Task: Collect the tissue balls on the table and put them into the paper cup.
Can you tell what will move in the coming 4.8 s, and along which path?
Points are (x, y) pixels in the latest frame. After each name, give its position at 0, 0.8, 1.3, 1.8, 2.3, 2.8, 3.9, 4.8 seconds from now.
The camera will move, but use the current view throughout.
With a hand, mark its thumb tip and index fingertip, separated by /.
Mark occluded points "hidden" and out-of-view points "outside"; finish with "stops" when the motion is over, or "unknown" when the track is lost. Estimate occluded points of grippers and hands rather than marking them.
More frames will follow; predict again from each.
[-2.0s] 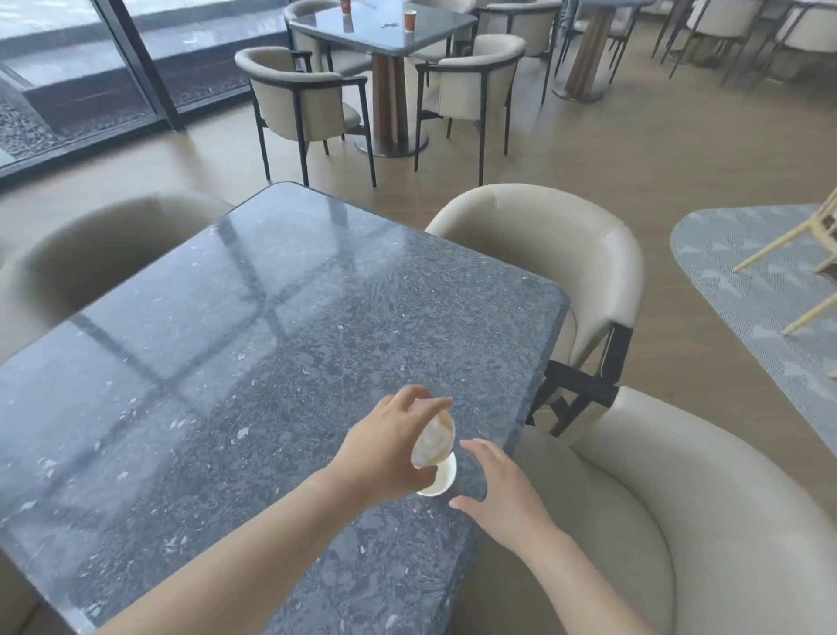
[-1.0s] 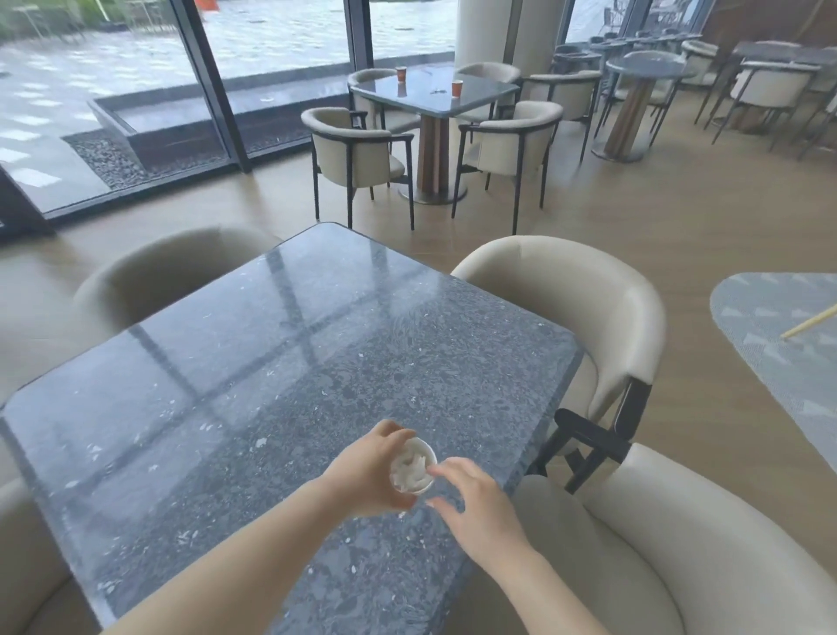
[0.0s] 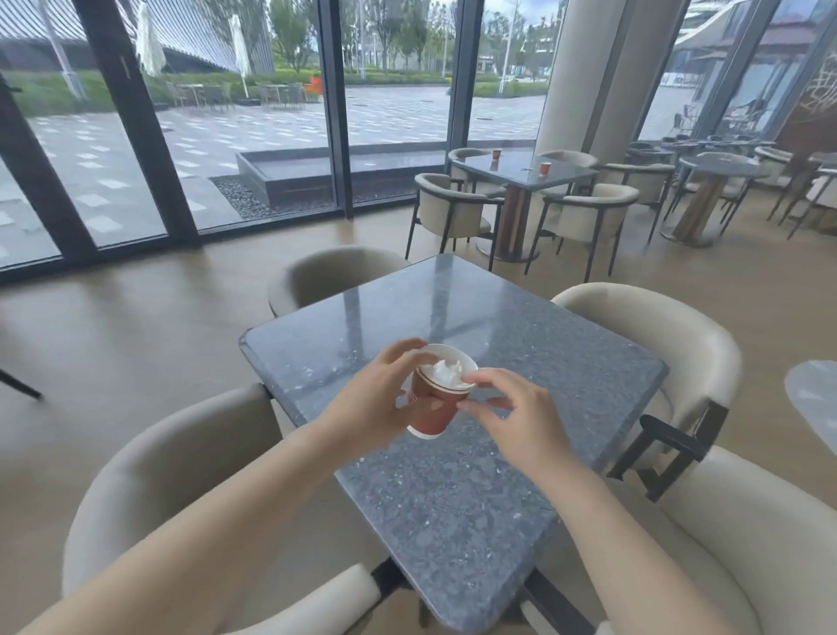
stack of red paper cups with tissues: (439, 389) outside hidden hidden hidden hidden hidden hidden
left hand: (437, 402)/(442, 360) outside unknown
right hand: (459, 405)/(461, 381) outside unknown

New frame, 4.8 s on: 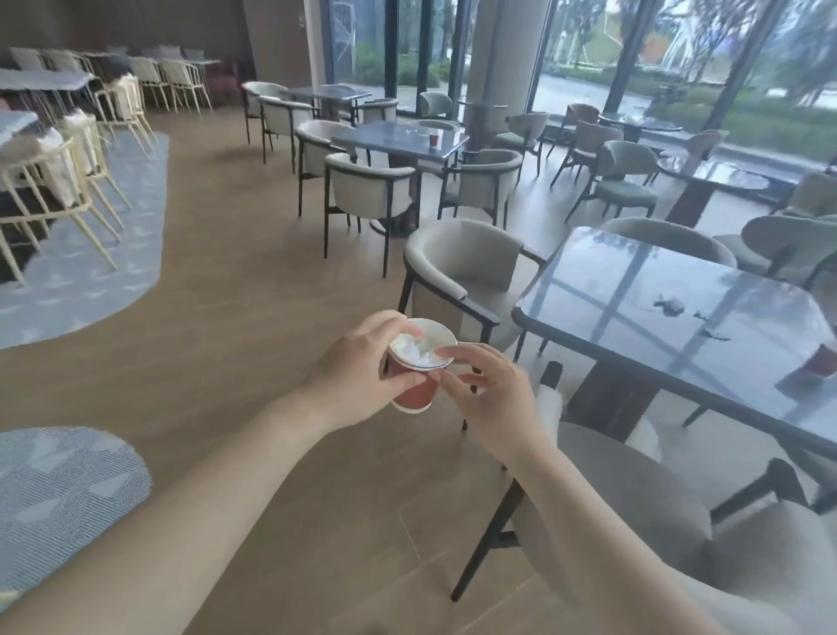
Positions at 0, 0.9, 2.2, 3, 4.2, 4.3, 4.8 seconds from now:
stack of red paper cups with tissues: (418, 363) (382, 172) (389, 116) (437, 110) (432, 132) (430, 132) (423, 128)
left hand: (421, 377)/(422, 334) (381, 177)/(384, 169) (388, 117)/(390, 110) (435, 109)/(436, 108) (431, 132)/(432, 128) (430, 131)/(430, 127) (424, 128)/(420, 123)
right hand: (433, 371)/(434, 352) (385, 169)/(383, 160) (390, 118)/(389, 112) (438, 111)/(439, 107) (435, 133)/(434, 131) (433, 132)/(432, 130) (431, 126)/(426, 124)

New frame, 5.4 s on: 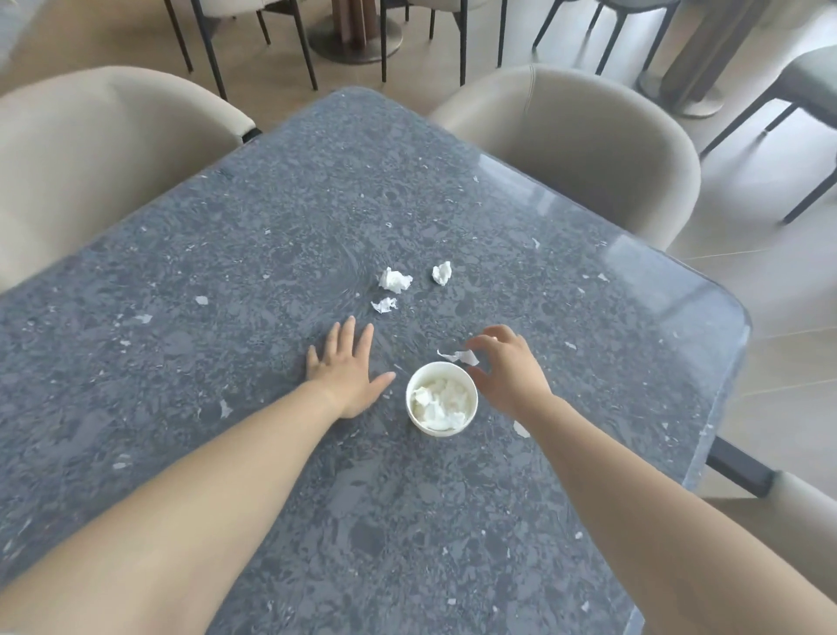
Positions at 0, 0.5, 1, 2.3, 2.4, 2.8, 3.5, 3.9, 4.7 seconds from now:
stack of red paper cups with tissues: (442, 399) (442, 399) (442, 399) (442, 399) (442, 399) (442, 399) (442, 399) (442, 399) (497, 437)
large crumpled tissue ball: (395, 280) (395, 280) (395, 280) (395, 280) (395, 280) (442, 312) (457, 339) hidden hidden
small tissue scrap: (385, 305) (385, 305) (385, 305) (385, 305) (460, 343) hidden hidden hidden hidden
small crumpled tissue ball: (442, 272) (440, 273) (446, 293) (487, 326) (479, 324) (476, 316) (488, 340) hidden hidden
small folded tissue wad: (470, 310) (457, 281) hidden hidden hidden hidden hidden hidden hidden
left hand: (391, 369)/(365, 322) (392, 351)/(376, 308) (389, 349)/(375, 306) (390, 349)/(380, 303) (390, 349)/(380, 303) (389, 349)/(379, 304) (392, 353)/(379, 319) (395, 405)/(423, 348) (511, 480)/(518, 400)
right hand: (468, 366)/(467, 348) (443, 285)/(439, 256) (440, 288)/(429, 276) (470, 334)/(468, 323) (461, 339)/(458, 318) (460, 318)/(453, 315) (468, 346)/(461, 340) (446, 417)/(425, 394) (519, 470)/(511, 455)

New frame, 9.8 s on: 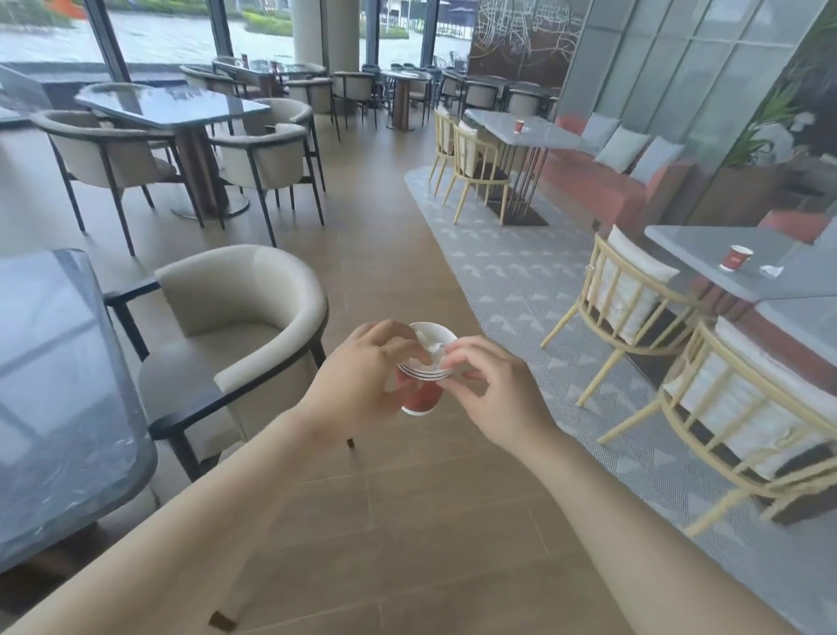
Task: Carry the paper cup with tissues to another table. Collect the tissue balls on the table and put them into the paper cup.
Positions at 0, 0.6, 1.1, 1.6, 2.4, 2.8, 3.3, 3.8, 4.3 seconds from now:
stack of red paper cups with tissues: (425, 367) (273, 250) (97, 284) outside outside outside stops
left hand: (416, 380)/(425, 362) (288, 252)/(269, 233) (101, 286)/(66, 258) outside outside outside outside outside outside
right hand: (439, 379)/(443, 367) (291, 259)/(290, 251) (126, 280)/(118, 272) (21, 344)/(13, 337) outside outside outside outside outside

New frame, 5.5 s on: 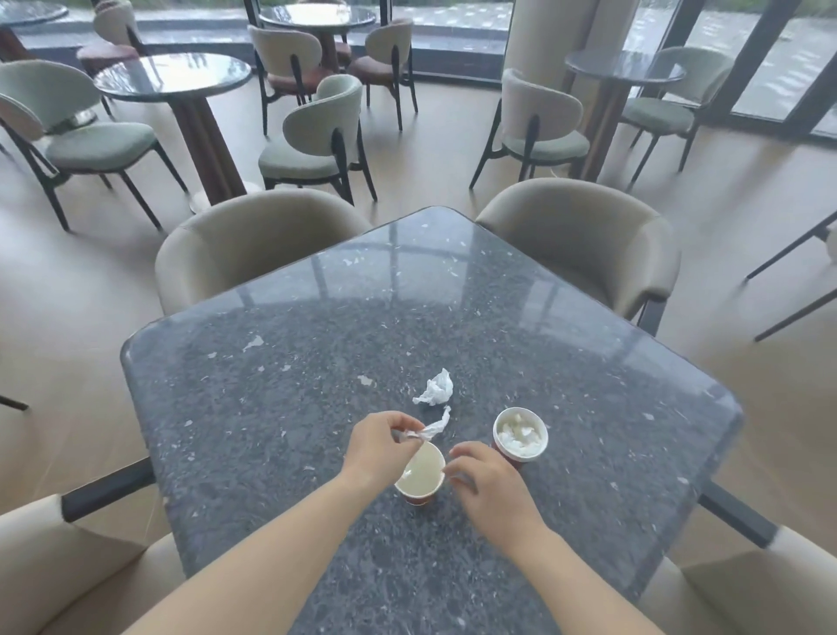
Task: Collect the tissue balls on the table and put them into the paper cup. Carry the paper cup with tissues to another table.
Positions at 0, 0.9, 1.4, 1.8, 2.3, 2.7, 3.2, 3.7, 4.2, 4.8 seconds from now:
stack of red paper cups with tissues: (519, 436) (519, 436) (519, 436) (519, 436) (519, 436) (513, 434) (507, 441) (480, 513) outside hidden
red paper cup: (420, 473) (414, 443) (392, 391) (420, 396) (420, 396) (420, 396) (433, 416) (417, 494) outside hidden
large crumpled white tissue: (435, 389) (435, 389) (433, 391) (439, 363) (419, 397) hidden hidden hidden hidden hidden
curved tissue strip: (432, 427) (411, 455) hidden hidden hidden hidden hidden hidden hidden hidden
left hand: (421, 438)/(426, 432) (387, 434)/(400, 421) (401, 407)/(385, 360) (395, 406)/(383, 361) (403, 413)/(404, 369) (421, 418)/(435, 395) (438, 422)/(439, 417) (406, 531)/(421, 520) outside unknown
right hand: (454, 478)/(445, 472) (437, 437)/(430, 423) (440, 399)/(427, 376) (452, 359)/(444, 357) (436, 384)/(426, 368) (497, 437)/(491, 422) (511, 454)/(508, 449) (494, 550)/(490, 521) outside unknown

